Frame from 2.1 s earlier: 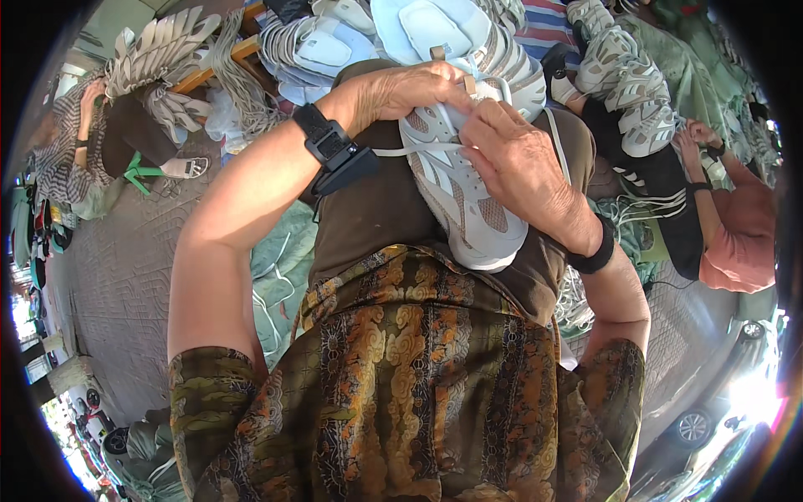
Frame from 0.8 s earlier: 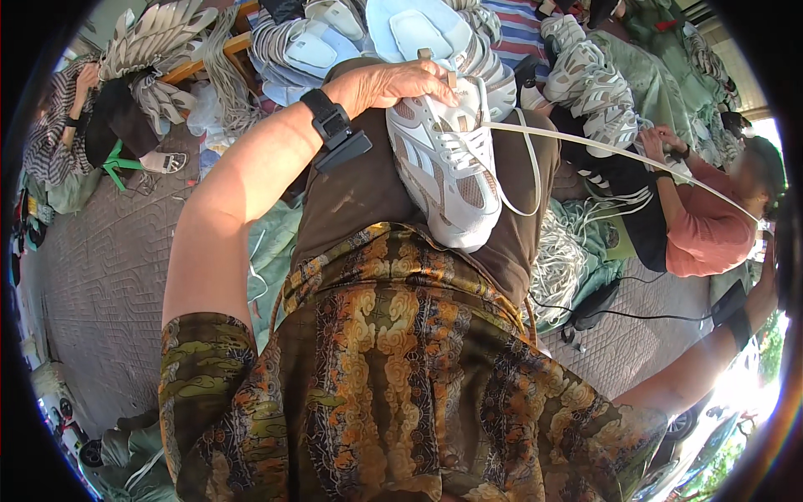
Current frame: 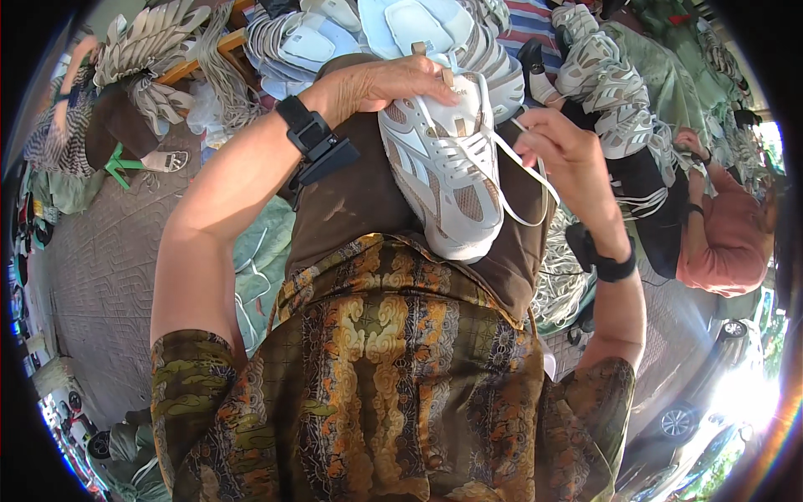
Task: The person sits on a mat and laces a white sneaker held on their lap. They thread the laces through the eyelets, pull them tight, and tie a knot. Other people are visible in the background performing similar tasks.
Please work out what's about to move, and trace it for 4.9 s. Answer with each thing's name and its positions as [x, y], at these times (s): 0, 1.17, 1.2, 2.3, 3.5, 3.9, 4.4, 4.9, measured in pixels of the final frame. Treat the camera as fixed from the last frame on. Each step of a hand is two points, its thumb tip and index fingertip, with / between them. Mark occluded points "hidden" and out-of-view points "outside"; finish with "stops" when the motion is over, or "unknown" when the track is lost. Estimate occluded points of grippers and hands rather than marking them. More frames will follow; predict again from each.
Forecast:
white shoelace: [483, 141] [466, 159] [466, 160] [460, 158] [459, 149] [463, 145] stops
left hand: [458, 96]/[456, 97] [459, 95]/[455, 98] [459, 94]/[455, 97] [454, 100]/[457, 100] [420, 146]/[403, 148] [434, 163]/[421, 156] [412, 152]/[407, 145] [368, 169]/[382, 157]
right hand: [533, 139]/[523, 132] [500, 136]/[476, 125] [499, 137]/[475, 125] [474, 125]/[468, 114] [498, 167]/[497, 145] [501, 139]/[502, 129] [515, 130]/[516, 126] [544, 113]/[537, 103]

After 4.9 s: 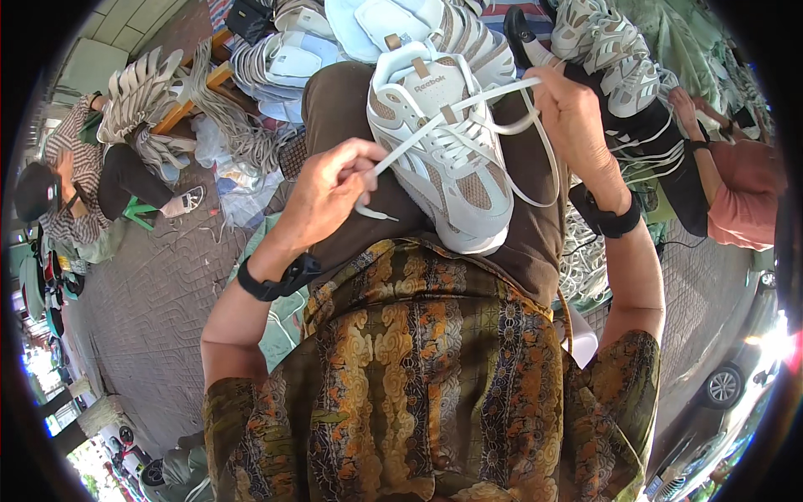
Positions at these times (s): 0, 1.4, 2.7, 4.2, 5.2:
white shoelace: [454, 131] [440, 137] [665, 411] [395, 160] [442, 139]
left hand: [366, 176]/[379, 161] [284, 214]/[289, 198] unknown
right hand: [538, 83]/[528, 74] [475, 152]/[482, 145] unknown

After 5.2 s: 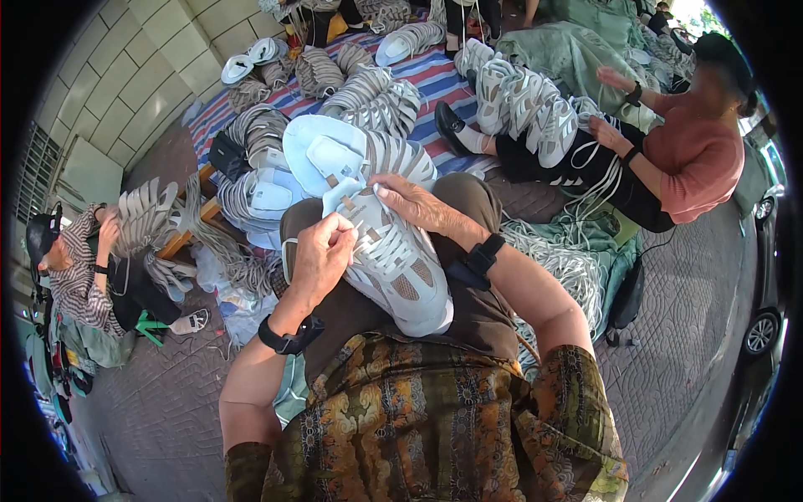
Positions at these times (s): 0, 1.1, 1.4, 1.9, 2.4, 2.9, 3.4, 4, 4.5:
left hand: [354, 232]/[353, 241] [363, 242]/[353, 259] [370, 241]/[361, 247] [365, 234]/[357, 234] [364, 239]/[356, 245] [372, 237]/[364, 236] [377, 233]/[374, 228] stops
right hand: [379, 194]/[371, 184] [381, 189]/[369, 180] [381, 189]/[370, 180] [377, 203]/[367, 183] [367, 226]/[362, 200] [369, 216]/[364, 205] [371, 213]/[358, 201] [372, 210]/[368, 202] [372, 213]/[367, 203]

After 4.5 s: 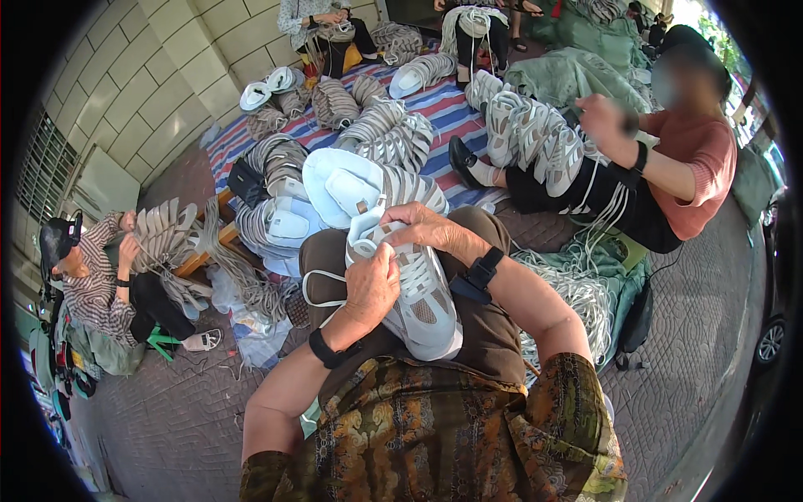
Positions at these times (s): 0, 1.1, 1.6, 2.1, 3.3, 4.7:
white shoelace: [409, 271] [399, 281] [397, 287] [399, 283] [412, 265] [417, 262]
left hand: [392, 261]/[388, 258] [384, 262]/[398, 225] [394, 264]/[401, 228] [391, 269]/[398, 230] [400, 265]/[394, 261] [399, 272]/[398, 252]
right hand: [387, 244]/[382, 235] [416, 260]/[407, 249] [410, 263]/[409, 256] [408, 265]/[407, 257] [447, 253]/[441, 246] [512, 210]/[508, 206]

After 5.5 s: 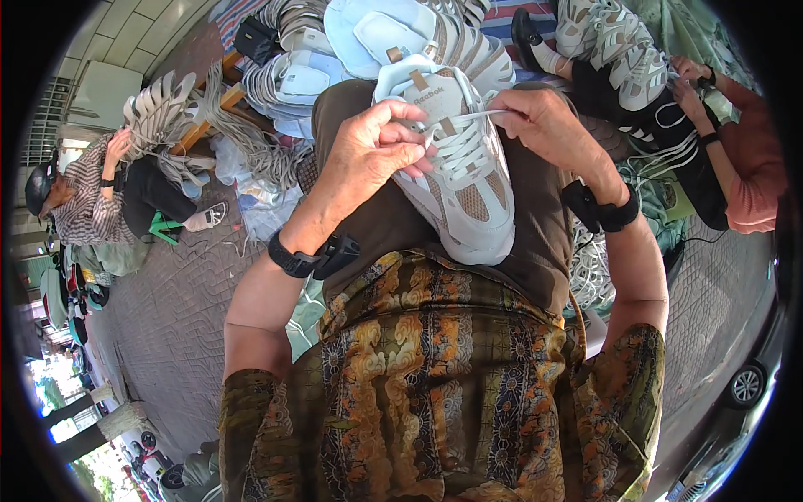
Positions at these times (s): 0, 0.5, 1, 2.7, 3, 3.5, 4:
left hand: [421, 145]/[425, 119] [437, 116]/[436, 99] [443, 122]/[439, 100] [235, 219]/[236, 210] [223, 260]/[221, 250] [233, 268]/[234, 270] [248, 244]/[249, 245]
right hand: [501, 117]/[495, 113] [554, 78]/[541, 61] [564, 63]/[559, 51] [666, 148]/[662, 142] [689, 201]/[686, 194] [609, 129]/[600, 113] [488, 104]/[483, 99]

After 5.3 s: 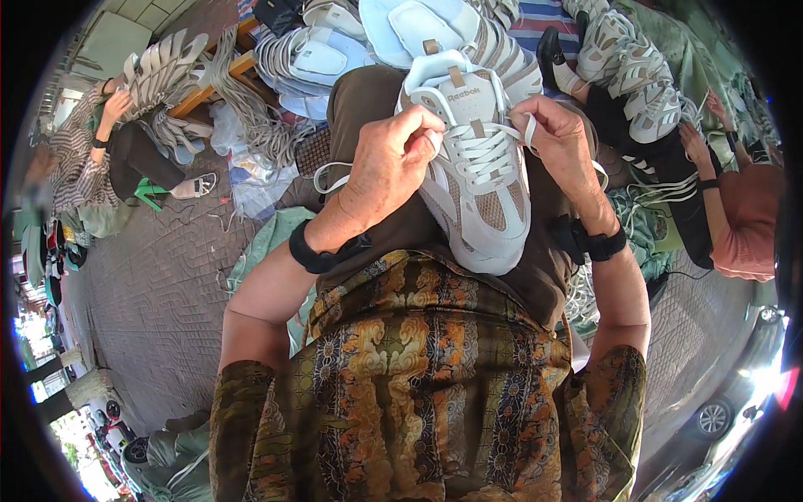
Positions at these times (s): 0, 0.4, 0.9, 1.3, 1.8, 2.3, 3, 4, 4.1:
left hand: [434, 135]/[436, 131] [438, 136]/[438, 125] [447, 137]/[458, 112] [448, 134]/[439, 116] [441, 154]/[439, 136] [441, 153]/[440, 140] [466, 144]/[456, 140] [439, 133]/[442, 140] [431, 132]/[433, 138]
right hand: [517, 116]/[515, 120] [516, 122]/[513, 120] [526, 122]/[508, 101] [505, 112]/[491, 93] [518, 122]/[510, 115] [516, 123]/[515, 118] [506, 127]/[505, 119] [487, 122]/[485, 119] [486, 122]/[485, 119]

